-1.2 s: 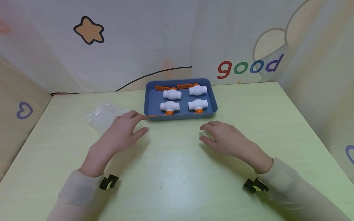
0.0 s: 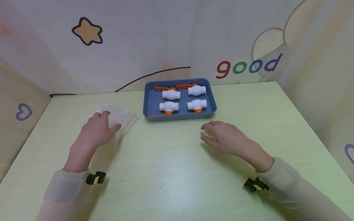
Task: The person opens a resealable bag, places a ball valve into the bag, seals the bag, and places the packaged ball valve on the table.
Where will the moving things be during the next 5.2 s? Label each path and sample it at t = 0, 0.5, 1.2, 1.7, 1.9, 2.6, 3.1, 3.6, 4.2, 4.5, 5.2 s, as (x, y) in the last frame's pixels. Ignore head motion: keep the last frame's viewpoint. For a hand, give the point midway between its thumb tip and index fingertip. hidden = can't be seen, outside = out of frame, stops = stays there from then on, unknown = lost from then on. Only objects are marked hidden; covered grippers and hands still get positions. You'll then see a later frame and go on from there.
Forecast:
clear resealable plastic bag: (111, 121) (111, 120) (114, 121) (115, 120) (116, 119) (120, 118) (125, 118) (134, 122) (150, 127) (160, 131) (172, 138)
left hand: (120, 118) (126, 122) (128, 122) (127, 120) (127, 119) (130, 117) (137, 118) (146, 121) (161, 126) (169, 129) (181, 138)

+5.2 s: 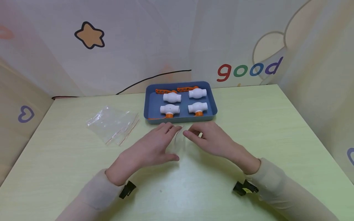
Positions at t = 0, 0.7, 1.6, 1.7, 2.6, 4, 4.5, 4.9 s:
clear resealable plastic bag: (173, 141) (177, 142) (180, 138) (180, 138) (179, 138) (176, 137) (177, 137) (177, 134)
left hand: (182, 141) (182, 142) (183, 138) (183, 138) (180, 138) (175, 136) stops

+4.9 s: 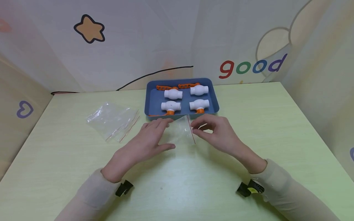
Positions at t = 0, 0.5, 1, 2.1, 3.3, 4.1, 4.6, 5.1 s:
clear resealable plastic bag: (178, 132) (177, 132) (177, 133) (177, 134) (175, 133) (171, 130) stops
white ball valve with orange handle: (199, 106) (199, 106) (199, 106) (199, 106) (206, 97) (209, 107) (208, 110) (203, 116)
right hand: (193, 128) (203, 111) (205, 104) (203, 104) (211, 96) (216, 105) (215, 108) (210, 113)

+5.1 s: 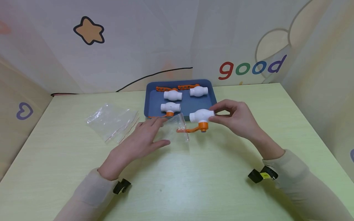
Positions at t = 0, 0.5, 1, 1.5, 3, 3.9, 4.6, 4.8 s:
clear resealable plastic bag: (173, 130) (174, 130) (174, 130) (175, 130) (182, 131) (183, 130) (184, 128) (184, 126)
white ball valve with orange handle: (202, 117) (198, 120) (196, 121) (192, 124) (185, 128) (184, 129) (183, 126) (183, 125)
left hand: (171, 129) (173, 130) (172, 129) (174, 130) (183, 131) (187, 131) (184, 127) (183, 126)
right hand: (209, 114) (206, 117) (204, 118) (201, 121) (194, 124) (191, 122) (193, 120) (194, 118)

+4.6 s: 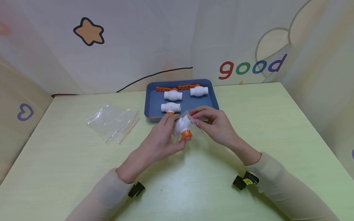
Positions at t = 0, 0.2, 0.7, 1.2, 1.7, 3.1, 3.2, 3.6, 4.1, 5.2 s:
clear resealable plastic bag: (184, 128) (184, 126) (181, 124) (181, 123) (182, 126) (187, 133) (187, 133) (187, 134) (188, 135) (189, 137)
white ball valve with orange handle: (184, 126) (184, 125) (181, 122) (181, 122) (181, 124) (185, 131) (184, 131) (185, 132) (185, 133) (187, 137)
left hand: (184, 127) (184, 126) (181, 124) (182, 123) (186, 124) (178, 119) (178, 120) (178, 121) (178, 122) (182, 126)
right hand: (193, 120) (194, 118) (195, 118) (192, 120) (192, 118) (196, 117) (196, 117) (199, 119) (201, 121) (198, 124)

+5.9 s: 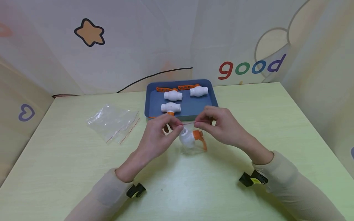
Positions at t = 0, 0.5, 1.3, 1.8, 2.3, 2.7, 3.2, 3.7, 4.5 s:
clear resealable plastic bag: (190, 138) (191, 137) (190, 138) (191, 138) (190, 137) (191, 138) (192, 138) (191, 136) (189, 128)
left hand: (183, 126) (187, 128) (186, 129) (188, 129) (185, 127) (187, 129) (187, 129) (182, 125) (177, 121)
right hand: (196, 125) (196, 127) (191, 128) (191, 128) (197, 127) (196, 128) (196, 126) (199, 123) (191, 131)

